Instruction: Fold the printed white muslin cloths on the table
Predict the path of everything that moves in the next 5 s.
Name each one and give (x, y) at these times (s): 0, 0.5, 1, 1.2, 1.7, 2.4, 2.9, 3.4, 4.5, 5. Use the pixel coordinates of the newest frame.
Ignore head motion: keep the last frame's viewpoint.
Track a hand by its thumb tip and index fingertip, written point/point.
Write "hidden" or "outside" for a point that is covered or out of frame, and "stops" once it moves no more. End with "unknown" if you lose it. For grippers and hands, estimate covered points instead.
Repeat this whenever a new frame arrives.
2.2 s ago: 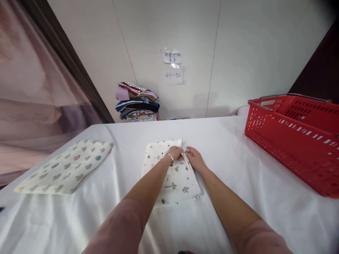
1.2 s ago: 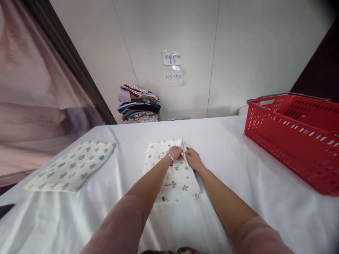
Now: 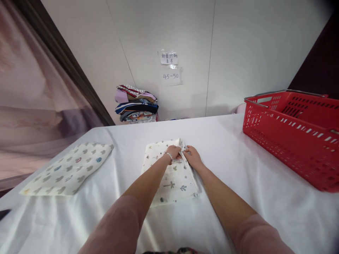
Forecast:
left hand: (180, 149)/(181, 153) (183, 149)/(182, 153) (186, 153)/(183, 156) (184, 152)/(182, 154) (185, 152)/(182, 149) (187, 162)/(189, 162) (178, 144)/(180, 141) (179, 139)/(181, 138) (171, 159)/(170, 151) (171, 187)/(171, 172)
right hand: (184, 152)/(184, 153) (185, 152)/(184, 153) (190, 151)/(188, 148) (189, 152)/(186, 150) (188, 151)/(185, 150) (185, 150)/(183, 146) (186, 153)/(183, 148) (176, 160)/(171, 160) (177, 165)/(170, 161) (171, 165)/(168, 162)

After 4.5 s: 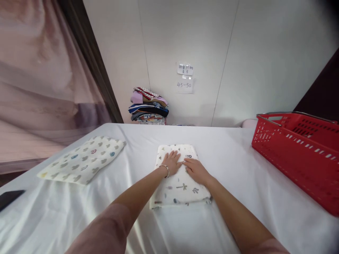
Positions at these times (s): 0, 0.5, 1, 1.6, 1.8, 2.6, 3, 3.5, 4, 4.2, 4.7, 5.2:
white muslin cloth with small plant print: (179, 176) (178, 174) (178, 173) (180, 174) (179, 173) (180, 176) (181, 175) (179, 176) (180, 176) (179, 176) (180, 176) (171, 179)
left hand: (182, 163)/(181, 155) (183, 190)/(182, 176) (183, 190)/(182, 175) (184, 189)/(182, 175) (184, 190)/(182, 175) (174, 175)/(173, 166) (164, 169)/(159, 164) (162, 170)/(160, 165) (161, 171)/(161, 167) (161, 171)/(161, 167) (162, 170)/(162, 167) (167, 167)/(167, 162)
right hand: (188, 169)/(182, 164) (183, 168)/(180, 165) (175, 155)/(179, 148) (178, 155)/(182, 149) (178, 161)/(183, 153) (195, 169)/(199, 160) (197, 172)/(202, 171) (195, 173)/(199, 172) (195, 173)/(199, 174) (195, 173)/(197, 174) (194, 171)/(196, 171) (173, 173)/(176, 169)

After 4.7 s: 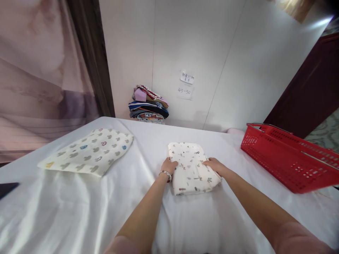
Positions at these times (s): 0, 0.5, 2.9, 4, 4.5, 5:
cream muslin cloth with mushroom print: (90, 152) (90, 152) (90, 152) (94, 152) (107, 144) (206, 176)
left hand: (176, 163)/(174, 160) (184, 159)/(181, 156) (189, 165)/(184, 164) (102, 172)/(105, 163) (118, 140)/(114, 140) (208, 179)/(207, 174)
right hand: (204, 163)/(205, 164) (190, 164)/(191, 161) (252, 156)/(246, 155) unknown

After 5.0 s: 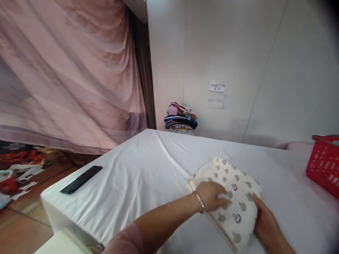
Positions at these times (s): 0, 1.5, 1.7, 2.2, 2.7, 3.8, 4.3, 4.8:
cream muslin cloth with mushroom print: (229, 199) (203, 183) (200, 184) (198, 186) (215, 187) (214, 184) (234, 192) (233, 191)
left hand: (227, 202)/(227, 196) (201, 173)/(199, 170) (212, 177)/(212, 178) (226, 199)/(223, 196) (219, 205)/(214, 205) (249, 200)/(253, 185) (210, 177)/(208, 175) (220, 152)/(222, 154)
right hand: (250, 194)/(245, 187) (236, 198)/(229, 193) (239, 198)/(232, 192) (227, 202)/(222, 187) (266, 182)/(256, 183) (246, 181)/(243, 170) unknown

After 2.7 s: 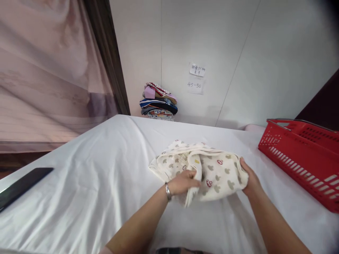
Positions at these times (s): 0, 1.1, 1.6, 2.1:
cream muslin cloth with mushroom print: (199, 171) (199, 170) (214, 175) (214, 172)
left hand: (203, 187)/(198, 187) (229, 178)/(233, 165) (193, 162)/(191, 160) (204, 138)/(205, 139)
right hand: (238, 160)/(230, 161) (225, 162)/(222, 153) unknown

